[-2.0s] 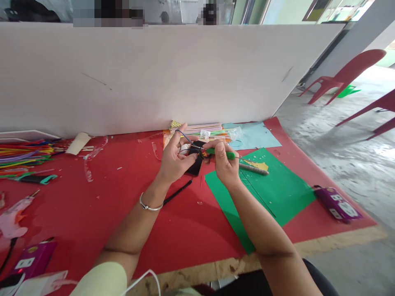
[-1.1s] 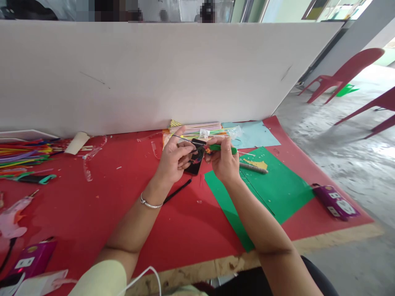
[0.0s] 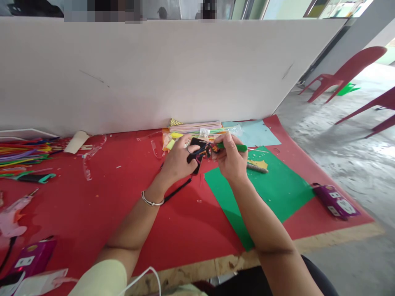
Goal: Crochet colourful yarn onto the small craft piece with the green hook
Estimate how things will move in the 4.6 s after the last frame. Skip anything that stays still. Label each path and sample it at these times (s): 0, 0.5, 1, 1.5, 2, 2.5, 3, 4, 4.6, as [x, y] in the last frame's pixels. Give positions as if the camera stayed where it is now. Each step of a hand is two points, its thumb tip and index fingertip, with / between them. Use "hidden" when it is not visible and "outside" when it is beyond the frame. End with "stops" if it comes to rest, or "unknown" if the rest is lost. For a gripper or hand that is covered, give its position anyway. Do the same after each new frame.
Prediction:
green crochet hook: [231, 147] [231, 147] [229, 149] [233, 150] [242, 169] [232, 171] [229, 168] [221, 167] [215, 164]
small colourful crochet piece: [208, 151] [208, 152] [207, 151] [210, 153] [218, 172] [207, 172] [206, 165] [198, 160] [191, 160]
left hand: [194, 160]/[202, 149] [198, 153]/[200, 135] [194, 141]/[196, 133] unknown
right hand: [226, 132]/[215, 142] [224, 131]/[214, 142] [221, 134]/[211, 144] [225, 134]/[212, 144] [237, 154]/[225, 160] [226, 155]/[216, 162] [223, 155]/[211, 155] [206, 150]/[206, 156] [208, 142]/[201, 152]

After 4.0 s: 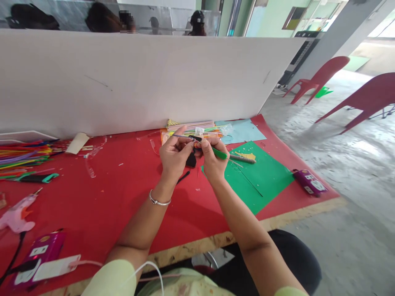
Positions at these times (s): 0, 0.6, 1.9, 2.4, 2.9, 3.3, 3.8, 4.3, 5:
green crochet hook: [216, 152] [211, 150] [209, 149] [213, 155] [213, 151] [203, 146] [196, 139] [202, 135] [202, 136]
small colourful crochet piece: [197, 149] [191, 149] [185, 150] [185, 151] [188, 156] [186, 151] [181, 144] [187, 143] [188, 142]
left hand: [195, 141]/[188, 128] [192, 142]/[185, 133] [181, 146]/[183, 135] [181, 149]/[184, 137] [186, 153]/[190, 143] [186, 144]/[186, 137] [178, 140]/[177, 131] [185, 141]/[181, 132] [180, 142]/[183, 130]
right hand: [204, 139]/[203, 145] [205, 132]/[199, 143] [205, 144]/[197, 143] [201, 155]/[195, 149] [213, 140]/[200, 150] [200, 136]/[191, 143] [188, 129]/[184, 138] [199, 124]/[195, 137] [200, 124]/[197, 138]

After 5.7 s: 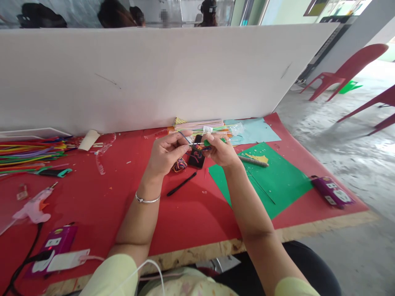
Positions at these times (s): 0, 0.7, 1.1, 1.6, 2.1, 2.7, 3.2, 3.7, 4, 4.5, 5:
green crochet hook: [214, 142] [215, 142] [216, 142] [217, 143] [218, 143] [218, 143] [218, 143] [218, 146] [212, 150] [209, 150] [202, 157]
small colourful crochet piece: [197, 150] [198, 149] [198, 149] [199, 148] [199, 147] [199, 147] [199, 147] [196, 145] [191, 143] [188, 141] [186, 140]
left hand: [191, 146]/[191, 133] [190, 146]/[189, 137] [189, 147]/[188, 138] [190, 147]/[188, 139] [189, 146]/[187, 139] [188, 145]/[186, 136] [188, 145]/[187, 137] [185, 143]/[184, 134] [183, 140]/[180, 131] [180, 138]/[179, 130] [181, 136]/[178, 129]
right hand: [207, 134]/[205, 145] [208, 134]/[207, 146] [205, 136]/[206, 147] [205, 137]/[204, 147] [205, 135]/[204, 147] [205, 135]/[205, 148] [205, 136]/[206, 149] [200, 139]/[200, 151] [197, 143]/[193, 148] [193, 142]/[190, 146] [189, 147]/[186, 143]

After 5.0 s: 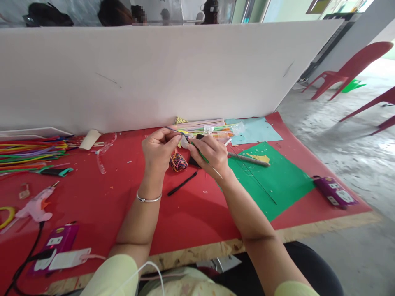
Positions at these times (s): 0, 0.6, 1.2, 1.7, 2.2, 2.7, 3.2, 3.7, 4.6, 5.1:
green crochet hook: [203, 156] [208, 153] [210, 144] [208, 148] [205, 145] [208, 145] [209, 142] [209, 144] [209, 140] [207, 140]
left hand: [182, 135]/[179, 128] [186, 137]/[181, 128] [185, 142]/[185, 132] [184, 142]/[184, 131] [186, 140]/[183, 128] [186, 136]/[181, 128] [183, 136]/[180, 127] [180, 135]/[179, 128] [191, 138]/[183, 126] [192, 139]/[183, 128]
right hand: [191, 146]/[187, 142] [194, 144]/[191, 145] [199, 154]/[194, 142] [193, 155]/[190, 140] [193, 148]/[189, 140] [195, 139]/[191, 141] [200, 132]/[194, 141] [196, 138]/[191, 141] [205, 126]/[191, 134] [204, 130]/[191, 133]

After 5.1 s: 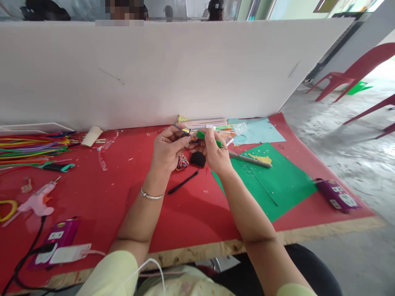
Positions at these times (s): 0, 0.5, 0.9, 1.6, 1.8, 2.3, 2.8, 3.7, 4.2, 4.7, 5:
green crochet hook: [210, 139] [208, 140] [209, 141] [211, 142] [213, 142] [215, 144] [218, 147] [212, 145] [210, 150] [219, 143] [220, 145]
left hand: [194, 138]/[186, 127] [193, 135]/[185, 124] [190, 138]/[185, 128] [191, 143]/[188, 134] [191, 143]/[189, 134] [194, 144]/[190, 136] [190, 146]/[192, 137] [193, 144]/[192, 133] [195, 142]/[194, 129] [193, 141]/[193, 137] [192, 141]/[192, 136]

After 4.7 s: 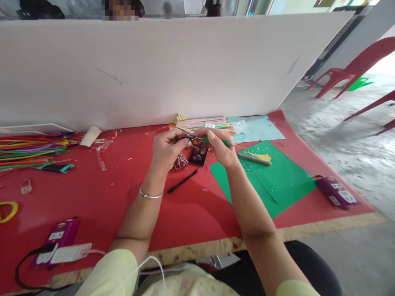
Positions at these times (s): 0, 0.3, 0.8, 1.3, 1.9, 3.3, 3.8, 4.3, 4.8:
green crochet hook: [217, 141] [218, 143] [216, 144] [203, 151] [205, 146] [209, 145] [209, 145] [215, 145] [207, 141]
left hand: [191, 140]/[191, 136] [190, 140]/[190, 134] [189, 139]/[189, 135] [190, 136]/[186, 126] [190, 139]/[188, 131] [187, 140]/[186, 131] [183, 138]/[183, 131] [182, 142]/[184, 134] [187, 134]/[183, 125]
right hand: [208, 133]/[195, 134] [208, 134]/[195, 133] [205, 137]/[190, 136] [192, 144]/[191, 140] [197, 149]/[192, 143] [198, 153]/[194, 140] [195, 152]/[193, 141] [202, 145]/[199, 148] [199, 134]/[195, 145]

